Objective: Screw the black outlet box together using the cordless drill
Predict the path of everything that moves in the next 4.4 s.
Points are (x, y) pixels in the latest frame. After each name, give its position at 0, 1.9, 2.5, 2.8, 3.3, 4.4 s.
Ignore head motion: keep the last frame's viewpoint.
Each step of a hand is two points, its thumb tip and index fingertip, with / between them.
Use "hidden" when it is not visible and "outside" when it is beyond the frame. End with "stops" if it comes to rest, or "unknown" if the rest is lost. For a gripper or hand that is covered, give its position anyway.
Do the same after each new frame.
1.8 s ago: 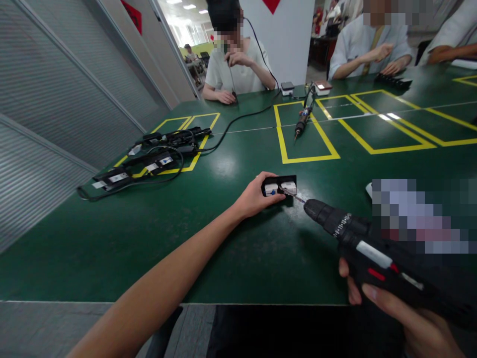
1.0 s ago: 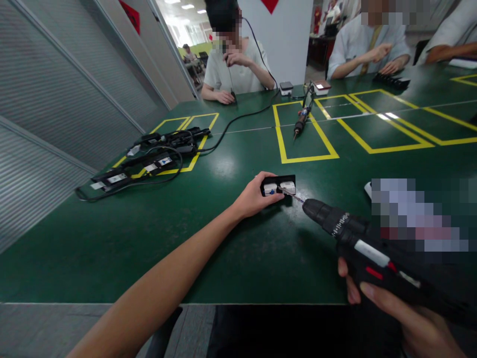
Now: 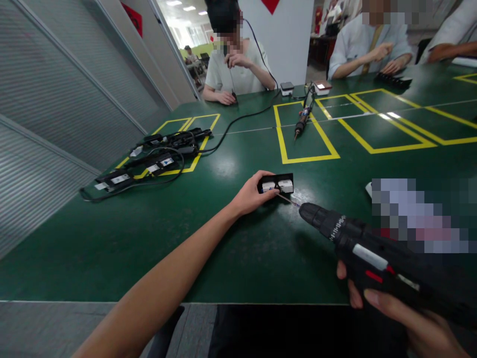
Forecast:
right hand: (371, 288)/(352, 272) (362, 289)/(357, 277) (358, 281)/(343, 265) (360, 285)/(346, 270) (358, 286)/(343, 269) (355, 288)/(347, 266)

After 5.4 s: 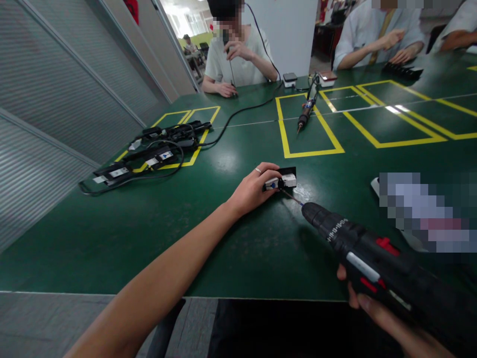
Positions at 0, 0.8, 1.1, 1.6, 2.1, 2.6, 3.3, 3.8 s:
right hand: (358, 287)/(352, 248) (356, 286)/(344, 261) (359, 293)/(345, 271) (354, 289)/(345, 279) (355, 289)/(345, 269) (355, 287)/(347, 252) (355, 290)/(342, 261) (356, 291)/(344, 266)

